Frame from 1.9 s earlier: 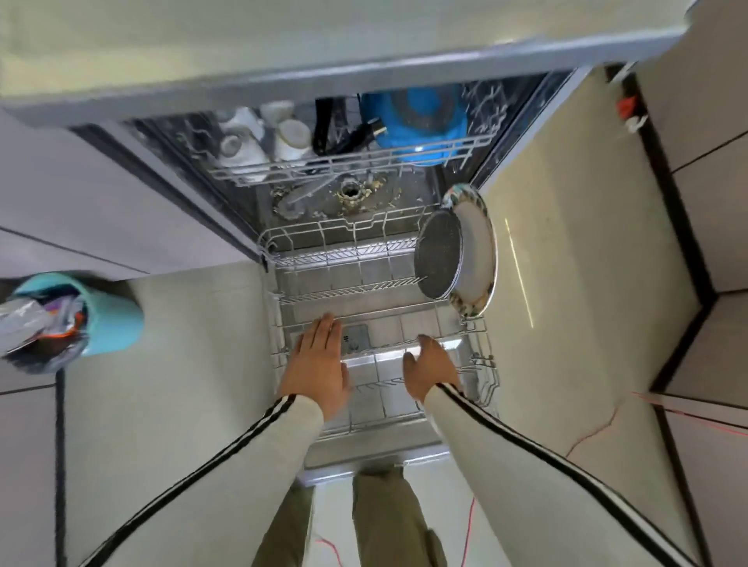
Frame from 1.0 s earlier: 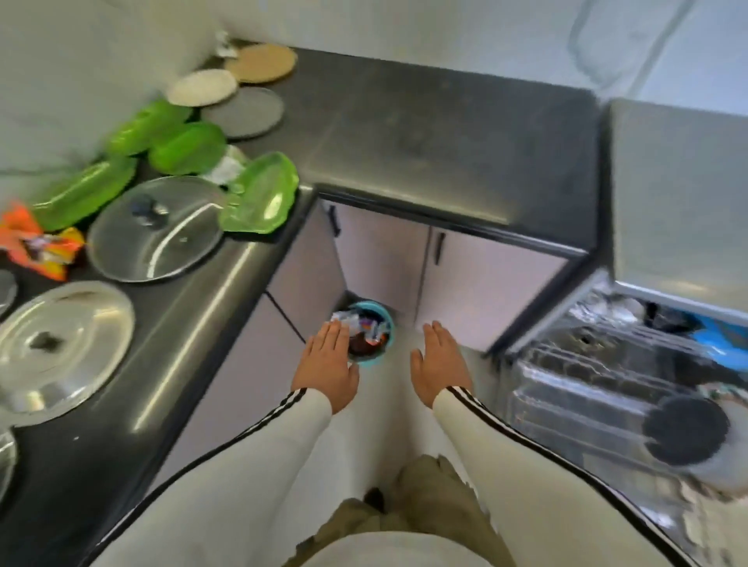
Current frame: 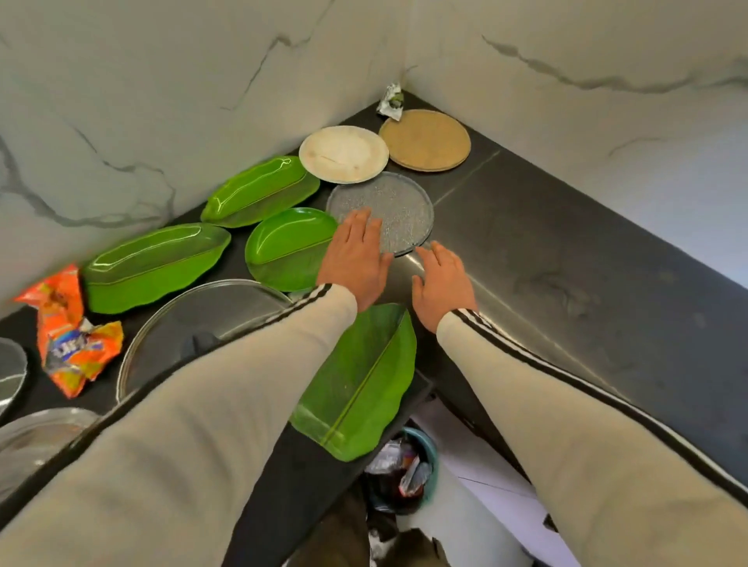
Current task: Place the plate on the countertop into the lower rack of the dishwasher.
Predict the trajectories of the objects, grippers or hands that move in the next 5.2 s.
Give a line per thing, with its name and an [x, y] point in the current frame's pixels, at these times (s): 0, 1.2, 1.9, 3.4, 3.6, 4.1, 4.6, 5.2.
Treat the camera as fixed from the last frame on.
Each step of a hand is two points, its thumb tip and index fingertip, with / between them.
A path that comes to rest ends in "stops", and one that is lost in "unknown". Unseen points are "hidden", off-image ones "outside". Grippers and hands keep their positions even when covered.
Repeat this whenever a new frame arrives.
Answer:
grey speckled plate: [386, 212] [444, 244] [538, 445] outside outside outside outside outside
small cream plate: [344, 153] [376, 171] [503, 341] outside outside outside outside outside
left hand: [388, 251]/[374, 217] [373, 182]/[376, 176] [486, 376]/[491, 361] outside outside outside outside outside
right hand: [417, 276]/[422, 248] [451, 291]/[459, 290] [579, 537]/[573, 526] outside outside outside outside outside

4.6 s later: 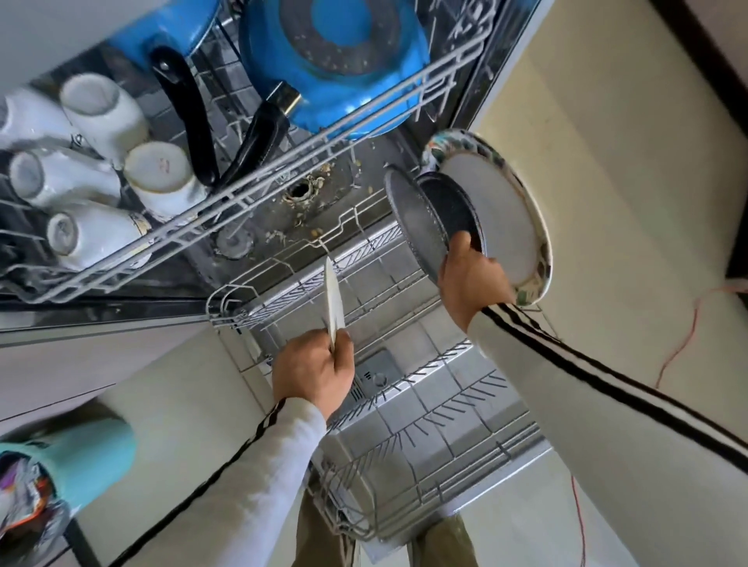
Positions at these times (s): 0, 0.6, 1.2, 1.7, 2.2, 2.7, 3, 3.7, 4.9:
grey speckled plate: [416, 224] [422, 262] [433, 241] stops
small cream plate: [334, 300] [330, 295] [346, 305] [422, 255] [405, 265] [398, 258] [398, 247] stops
left hand: [342, 331]/[331, 363] [336, 326]/[327, 358] [353, 331]/[345, 366] [381, 348]/[362, 329] [303, 430]/[271, 371] [303, 429]/[272, 369] [296, 420]/[264, 373] outside unknown
right hand: [456, 259]/[457, 258] [447, 298]/[454, 295] [409, 326]/[425, 299] [427, 311]/[440, 323] [423, 303]/[437, 320] [428, 305]/[441, 306] [442, 341]/[449, 333] outside unknown

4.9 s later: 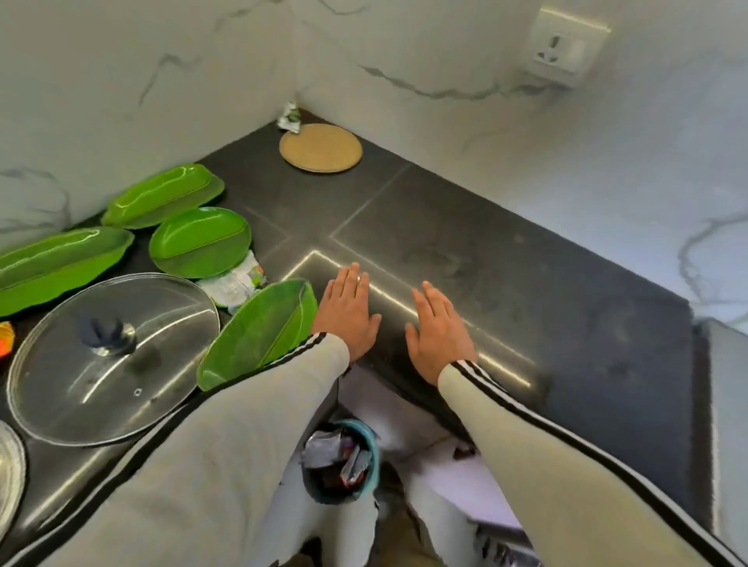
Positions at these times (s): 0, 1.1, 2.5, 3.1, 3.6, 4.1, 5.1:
tan speckled plate: [320, 148] [360, 163] outside outside outside outside outside
left hand: [378, 312]/[360, 269] [340, 253]/[318, 214] outside outside outside outside outside
right hand: [409, 324]/[418, 289] [376, 199]/[369, 198] outside outside outside outside outside

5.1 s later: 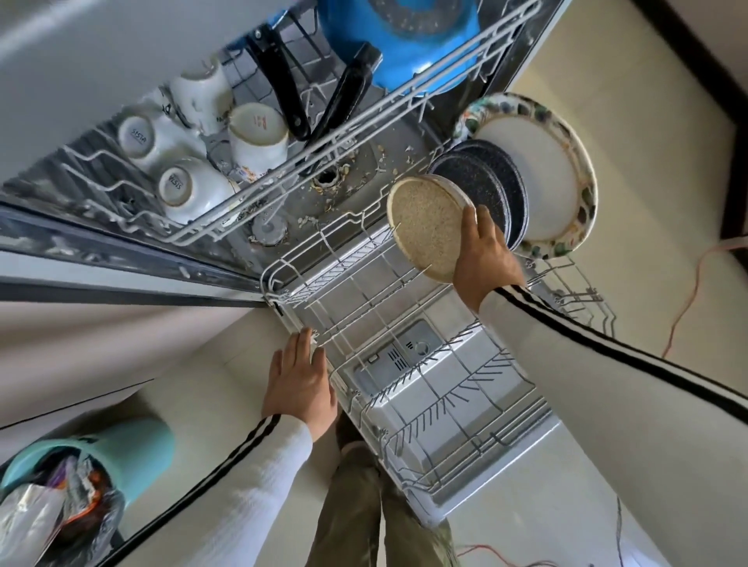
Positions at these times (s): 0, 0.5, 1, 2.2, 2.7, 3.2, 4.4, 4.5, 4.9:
broad green leaf-shaped plate: hidden hidden hidden hidden hidden hidden outside outside [487, 328]
round green plate: hidden hidden hidden hidden hidden hidden outside [296, 544] [341, 359]
left hand: [330, 381]/[322, 341] outside/[220, 502] unknown
right hand: [468, 261]/[476, 204] [453, 464]/[458, 359] unknown

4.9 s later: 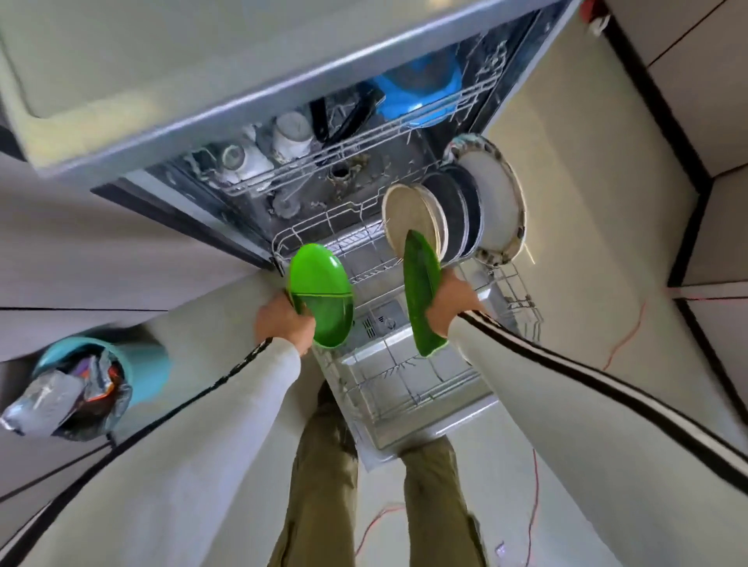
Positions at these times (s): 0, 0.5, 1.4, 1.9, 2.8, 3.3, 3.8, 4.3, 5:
broad green leaf-shaped plate: [423, 292] [384, 231] [384, 248] stops
round green plate: [320, 295] [335, 268] [350, 271] [346, 269] [353, 249] [358, 256] stops
left hand: [302, 306]/[298, 311] [325, 287]/[318, 283] [341, 290]/[336, 285] [316, 293]/[311, 296] [325, 325]/[318, 296] [325, 332]/[317, 303] [312, 360]/[291, 324] outside unknown
right hand: [433, 306]/[442, 283] [397, 258]/[399, 241] [361, 313]/[374, 287] [363, 294]/[363, 291] [364, 274]/[376, 269] [373, 290]/[382, 291] [356, 341]/[362, 303] [178, 551]/[153, 466] unknown

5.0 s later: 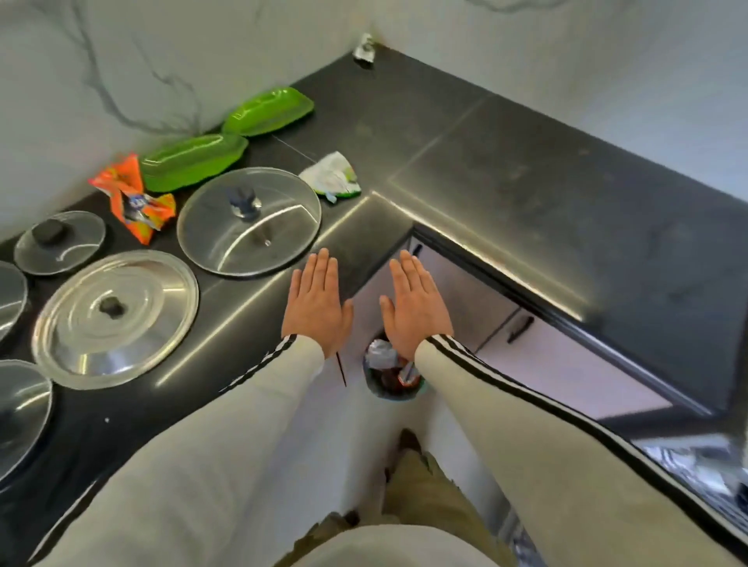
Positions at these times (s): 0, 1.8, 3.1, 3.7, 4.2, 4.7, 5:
scalloped green leaf-shaped plate: [269, 111] [292, 78] outside outside [654, 537] [653, 526] [646, 516]
long green leaf-shaped plate: [193, 161] [207, 112] [644, 509] [643, 521] [619, 499] [608, 499] [603, 503]
left hand: [347, 299]/[327, 258] [221, 134]/[221, 128] [585, 485]/[600, 483] [593, 518]/[587, 504] [577, 498]/[573, 491] [568, 498]/[573, 498] [561, 500]/[568, 501]
right hand: [386, 295]/[399, 259] [306, 118]/[314, 122] outside outside [608, 553]/[613, 560] [608, 537]/[615, 538] [593, 517]/[601, 521]

